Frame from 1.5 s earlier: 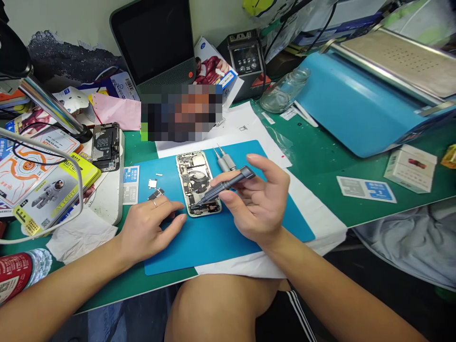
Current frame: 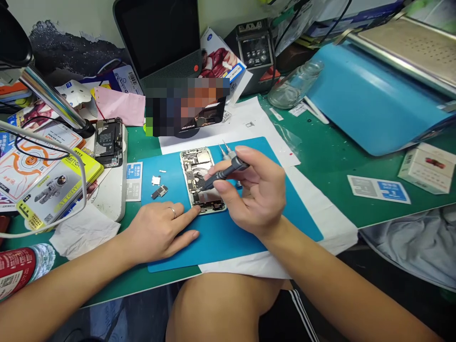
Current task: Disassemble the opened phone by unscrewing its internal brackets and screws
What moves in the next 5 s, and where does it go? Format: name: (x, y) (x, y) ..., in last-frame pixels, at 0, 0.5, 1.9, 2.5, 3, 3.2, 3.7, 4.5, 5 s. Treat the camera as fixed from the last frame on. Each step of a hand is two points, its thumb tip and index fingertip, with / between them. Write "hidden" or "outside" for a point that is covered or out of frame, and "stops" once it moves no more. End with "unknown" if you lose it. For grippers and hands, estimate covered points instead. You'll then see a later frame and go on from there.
dark gray precision screwdriver: (219, 177) (216, 183) (210, 187) (207, 189) (200, 196) (199, 196) (197, 197) (196, 198) (206, 191)
right hand: (215, 185)/(244, 152) (209, 194)/(225, 166) (204, 197)/(214, 170) (202, 197)/(211, 172) (199, 202)/(202, 184) (200, 202)/(199, 184) (200, 203)/(198, 184) (204, 201)/(190, 188) (204, 198)/(211, 176)

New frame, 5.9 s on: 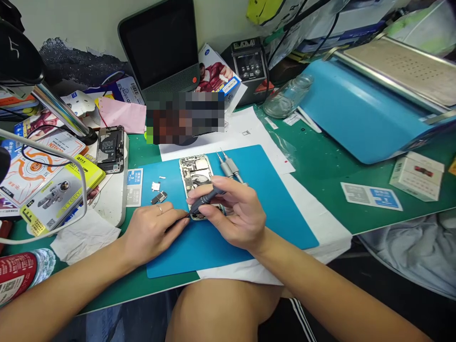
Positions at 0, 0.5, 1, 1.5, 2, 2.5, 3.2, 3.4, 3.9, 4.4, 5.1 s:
dark gray precision screwdriver: (204, 199) (201, 200) (207, 197) (206, 196) (211, 192) (205, 194) (204, 195) (202, 196) (197, 204) (195, 206) (197, 203)
left hand: (187, 220)/(187, 218) (185, 217)/(185, 216) (186, 217)/(186, 214) (186, 217)/(186, 214) (192, 229)/(195, 218) stops
right hand: (200, 210)/(213, 180) (199, 210)/(214, 179) (202, 208)/(220, 176) (201, 207)/(217, 178) (206, 201)/(216, 175) (201, 202)/(205, 178) (199, 203)/(204, 180) (197, 204)/(202, 184) (201, 206)/(191, 192) (200, 209)/(186, 196) (199, 206)/(190, 193)

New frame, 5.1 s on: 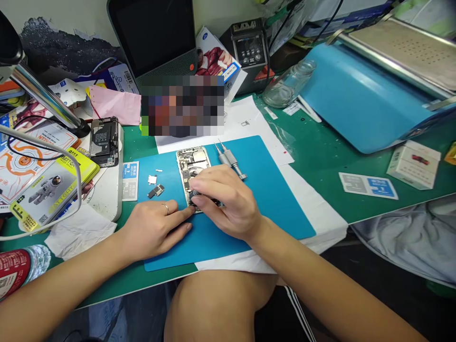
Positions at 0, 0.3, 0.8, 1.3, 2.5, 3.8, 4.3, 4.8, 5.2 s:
dark gray precision screwdriver: (194, 195) (193, 198) (193, 193) (192, 197) (190, 201) hidden hidden (307, 263) (265, 143)
right hand: (196, 198)/(186, 184) (198, 198)/(186, 186) (194, 198)/(186, 183) (197, 197)/(181, 185) (192, 199)/(178, 191) (196, 201)/(181, 196) unknown

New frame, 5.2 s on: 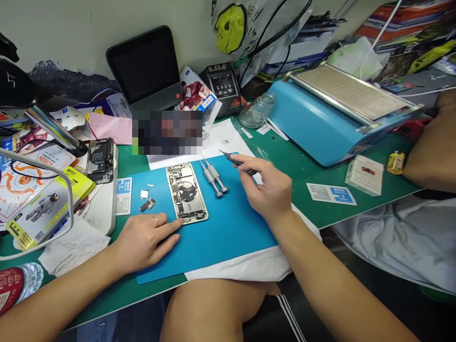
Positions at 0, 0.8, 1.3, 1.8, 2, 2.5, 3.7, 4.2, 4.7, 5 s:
dark gray precision screwdriver: (239, 163) (220, 168) (212, 168) (212, 168) (212, 168) (211, 170) (226, 177) (223, 181) (223, 187) (212, 175)
right hand: (238, 171)/(233, 170) (223, 181)/(217, 181) (217, 189)/(214, 185) (213, 197)/(213, 194) (214, 197)/(213, 195) (216, 197)/(217, 197) (220, 184)/(233, 155) (216, 187)/(230, 161) (217, 187)/(210, 186) (212, 187)/(203, 186)

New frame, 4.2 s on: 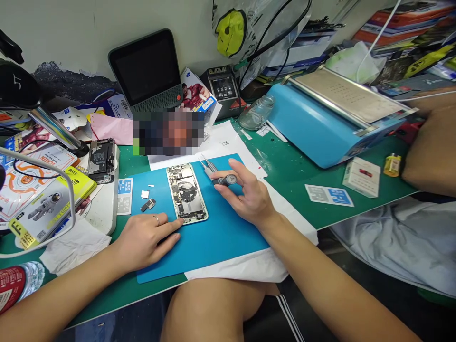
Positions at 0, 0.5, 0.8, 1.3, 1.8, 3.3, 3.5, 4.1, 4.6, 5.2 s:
dark gray precision screwdriver: (224, 181) (224, 186) (214, 175) (212, 176) (216, 174) stops
silver precision screwdriver: (213, 170) (213, 170) (213, 170) (213, 170) (216, 174) (245, 167) (240, 176) (256, 174) (247, 174) (246, 164)
right hand: (217, 187)/(231, 161) (218, 187)/(211, 186) (212, 187)/(204, 185) (209, 194)/(201, 179) (214, 192)/(209, 178) (266, 178)/(253, 174) (269, 181)/(251, 176) (298, 169)/(274, 169) (283, 159)/(264, 163) (237, 166)/(258, 138)

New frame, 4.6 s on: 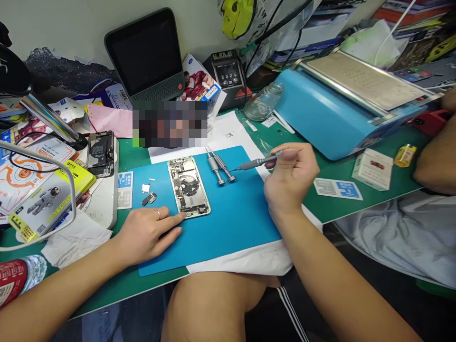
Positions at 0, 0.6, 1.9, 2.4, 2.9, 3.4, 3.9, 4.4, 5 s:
silver precision screwdriver: (253, 164) (252, 154) (195, 206) (192, 209) (188, 210) (188, 209) (192, 206) (191, 208) (197, 203)
right hand: (291, 149)/(269, 155) (241, 158)/(264, 128) (190, 211)/(194, 192) (188, 216)/(191, 199) (187, 216)/(182, 202) (187, 215)/(186, 200) (192, 212)/(191, 194) (191, 213)/(192, 194) (192, 209)/(198, 187)

